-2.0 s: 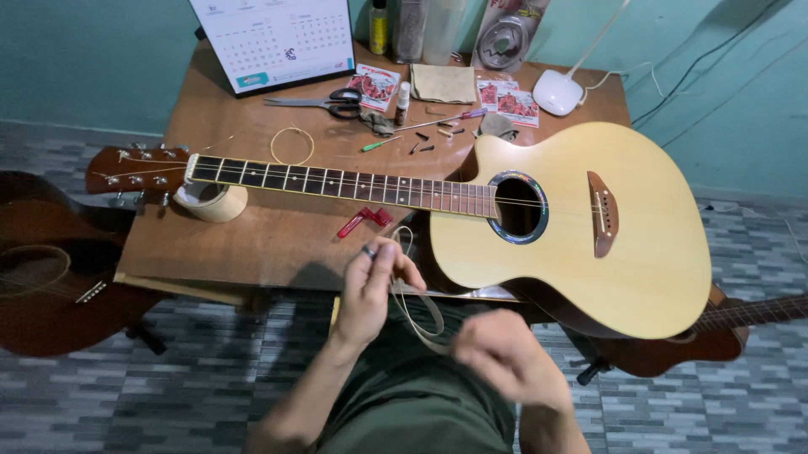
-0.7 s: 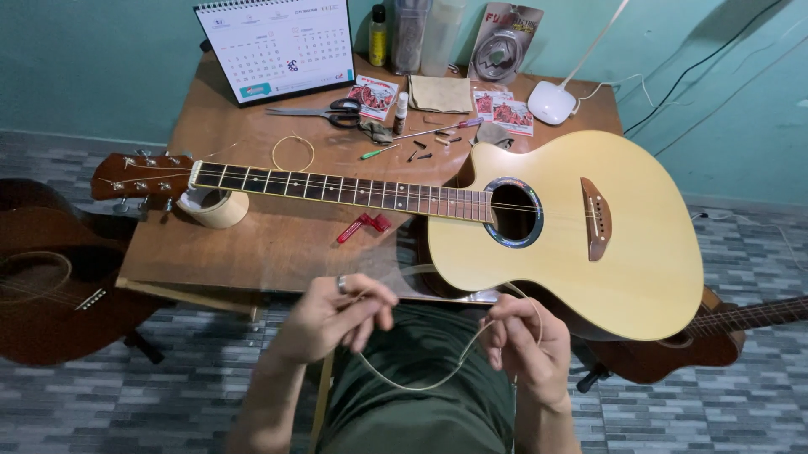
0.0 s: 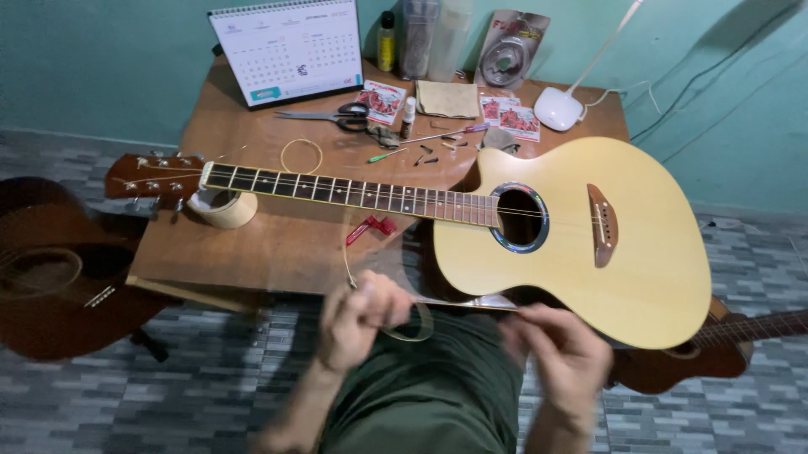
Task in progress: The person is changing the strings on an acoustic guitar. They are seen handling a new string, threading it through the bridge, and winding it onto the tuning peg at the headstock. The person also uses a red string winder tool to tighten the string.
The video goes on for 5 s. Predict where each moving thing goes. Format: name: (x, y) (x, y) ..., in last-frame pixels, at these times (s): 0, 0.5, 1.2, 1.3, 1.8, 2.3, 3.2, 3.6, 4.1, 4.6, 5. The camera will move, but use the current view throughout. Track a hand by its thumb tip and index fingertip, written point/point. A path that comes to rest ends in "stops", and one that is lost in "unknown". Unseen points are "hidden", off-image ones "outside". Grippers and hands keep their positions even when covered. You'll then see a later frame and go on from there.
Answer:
bronze guitar string: (391, 309) (341, 297) (417, 285) (408, 285) (422, 301) (430, 304) (425, 288) (442, 301) (431, 288) (410, 262) (410, 255)
left hand: (369, 284)/(375, 321) (348, 264)/(336, 293) (426, 272)/(405, 291) (398, 244)/(392, 282) (425, 271)/(420, 299) (426, 277)/(392, 310) (422, 284)/(415, 311) (426, 273)/(413, 296) (407, 273)/(414, 296) (393, 258)/(398, 277) (377, 255)/(386, 281)

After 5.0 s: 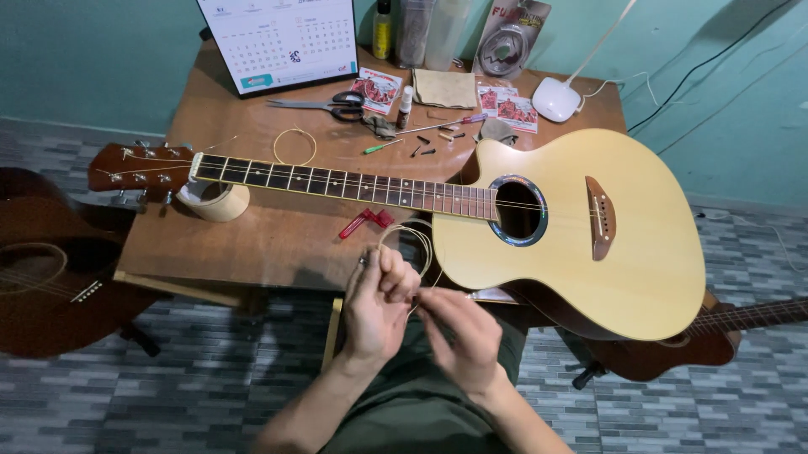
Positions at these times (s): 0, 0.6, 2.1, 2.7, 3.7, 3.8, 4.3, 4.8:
bronze guitar string: (408, 252) (420, 259) (424, 265) (412, 272) (406, 269) (406, 270) (407, 264) (412, 271)
left hand: (373, 252)/(383, 278) (396, 259)/(396, 270) (409, 270)/(423, 278) (380, 259)/(388, 268) (383, 255)/(381, 274) (383, 255)/(382, 275) stops
right hand: (425, 310)/(424, 296) (435, 301)/(422, 298) (450, 261)/(443, 262) (433, 275)/(428, 273) (413, 284)/(403, 276) (411, 295)/(406, 285) (455, 257)/(454, 254) (429, 275)/(415, 267)

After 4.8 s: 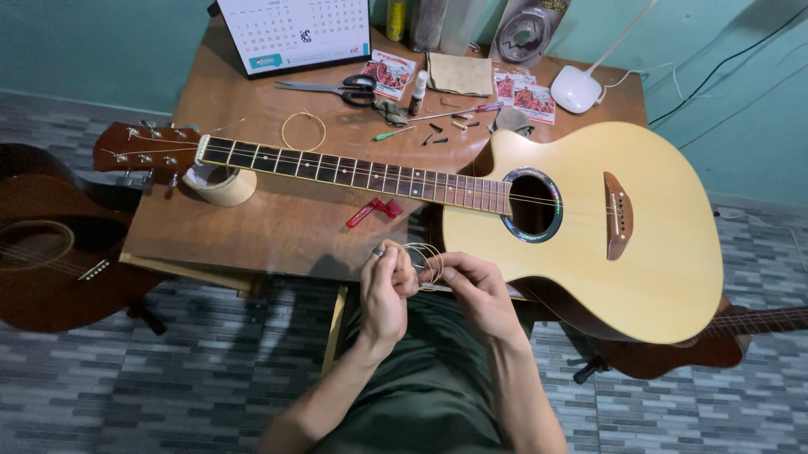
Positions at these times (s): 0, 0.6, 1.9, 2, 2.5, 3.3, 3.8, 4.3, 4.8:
bronze guitar string: (420, 264) (426, 256) (423, 265) (423, 263) (412, 256) (432, 246) (442, 258) (434, 278) (435, 270)
left hand: (395, 247)/(394, 270) (403, 248)/(414, 271) (398, 253)/(404, 282) (399, 253)/(407, 281) (383, 261)/(393, 294) (410, 244)/(422, 268) (451, 259)/(448, 240) (435, 252)/(443, 259) (431, 250)/(409, 213)
right hand: (438, 268)/(424, 260) (432, 262)/(419, 260) (430, 258)/(422, 256) (440, 252)/(429, 250) (422, 263)/(440, 248) (460, 253)/(449, 252) (469, 256)/(461, 250) (456, 252)/(445, 252) (458, 254)/(448, 251)

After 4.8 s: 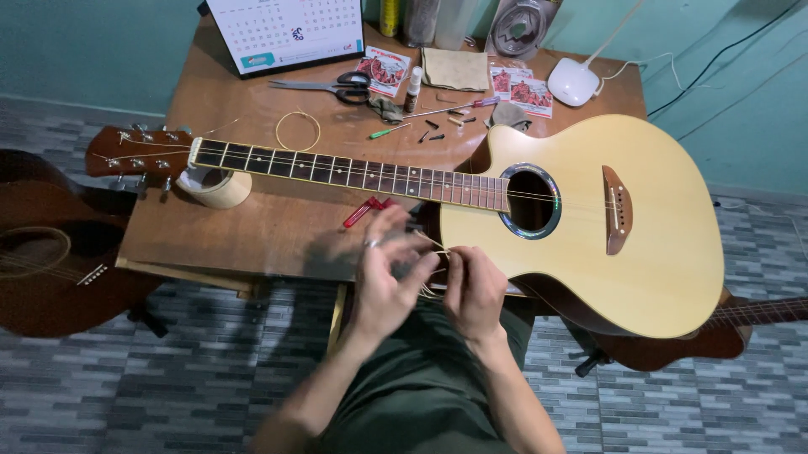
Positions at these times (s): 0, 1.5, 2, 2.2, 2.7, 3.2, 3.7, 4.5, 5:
bronze guitar string: (433, 270) (449, 273) (438, 264) (444, 267) (448, 266) (437, 278) (440, 277) (448, 268) (432, 273)
left hand: (428, 251)/(405, 213) (424, 261)/(419, 234) (430, 259)/(419, 246) (429, 257)/(433, 251) (426, 267)/(428, 236) (425, 256)/(429, 252) (425, 261)/(438, 255) (448, 262)/(443, 256) (419, 247)/(406, 233)
right hand: (456, 254)/(445, 251) (476, 254)/(469, 248) (460, 265)/(463, 259) (463, 263)/(465, 254) (475, 263)/(473, 256) (463, 272)/(466, 265) (473, 268)/(473, 261) (480, 263)/(482, 257) (456, 275)/(456, 267)

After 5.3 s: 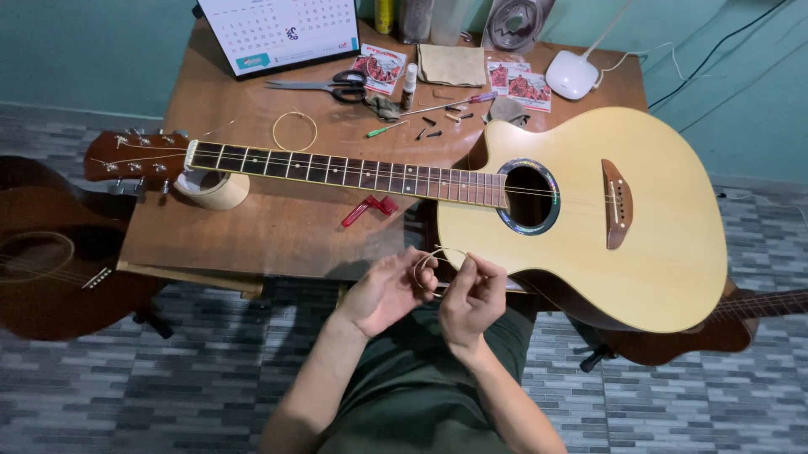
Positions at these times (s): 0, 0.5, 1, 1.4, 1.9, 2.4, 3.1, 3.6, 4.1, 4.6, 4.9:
bronze guitar string: (438, 271) (454, 271) (432, 274) (431, 275) (425, 273) (429, 272) (412, 287) (388, 296) (353, 329) (313, 167) (310, 138)
left hand: (417, 252)/(434, 261) (437, 273)/(440, 271) (418, 255)/(400, 246) (392, 265)/(422, 247) (411, 268)/(408, 262) (412, 274)/(409, 260) (407, 276)/(405, 264) (393, 270)/(397, 266) (350, 305)/(351, 316) (314, 183)/(315, 192) (316, 201)/(320, 201)
right hand: (471, 264)/(471, 257) (493, 259)/(493, 254) (453, 271)/(453, 261) (459, 263)/(455, 256) (449, 269)/(446, 262) (452, 259)/(447, 253) (417, 271)/(418, 258) (400, 277)/(401, 275) (366, 307)/(373, 310) (369, 305)/(368, 295) (365, 315)/(364, 305)

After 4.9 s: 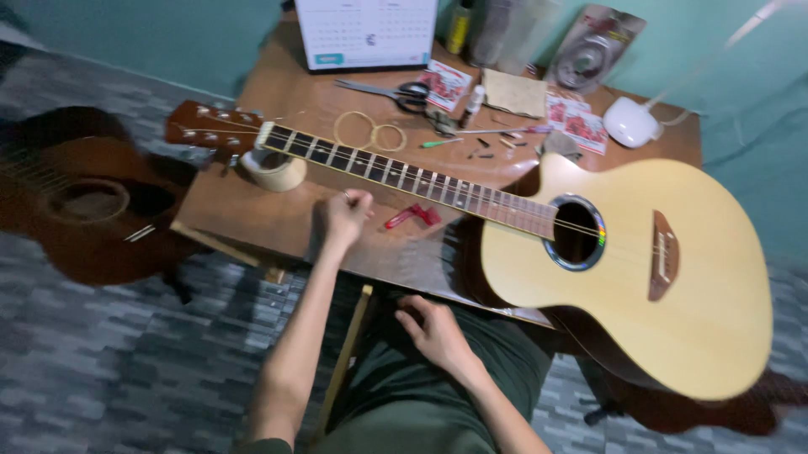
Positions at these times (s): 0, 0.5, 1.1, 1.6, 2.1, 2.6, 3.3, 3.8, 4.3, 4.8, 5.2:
red string winder: (412, 216) (412, 216) (412, 216) (412, 216) (412, 216) (412, 216) (420, 214) (340, 226) (179, 179) (181, 158) (192, 158)
chrome tuning peg: (189, 154) (189, 154) (178, 142) (183, 155) (179, 154) (171, 146) (161, 150) (161, 150) (161, 150) (152, 156) (150, 153)
left hand: (365, 198)/(368, 199) (258, 216)/(266, 217) (172, 134)/(178, 125) (184, 157)/(181, 154) (186, 152)/(185, 157) (183, 151)/(183, 159) (422, 219)/(400, 206) (350, 225)/(338, 221) (182, 184)/(173, 176) (173, 156)/(174, 154) (199, 176)/(201, 177)
right hand: (398, 316)/(397, 306) (512, 281)/(512, 272) (594, 262)/(607, 248) (593, 259)/(603, 247) (591, 257)/(600, 242) (591, 256)/(600, 244) (590, 259)/(597, 248) (566, 256)/(573, 246) (599, 260)/(603, 251) stops

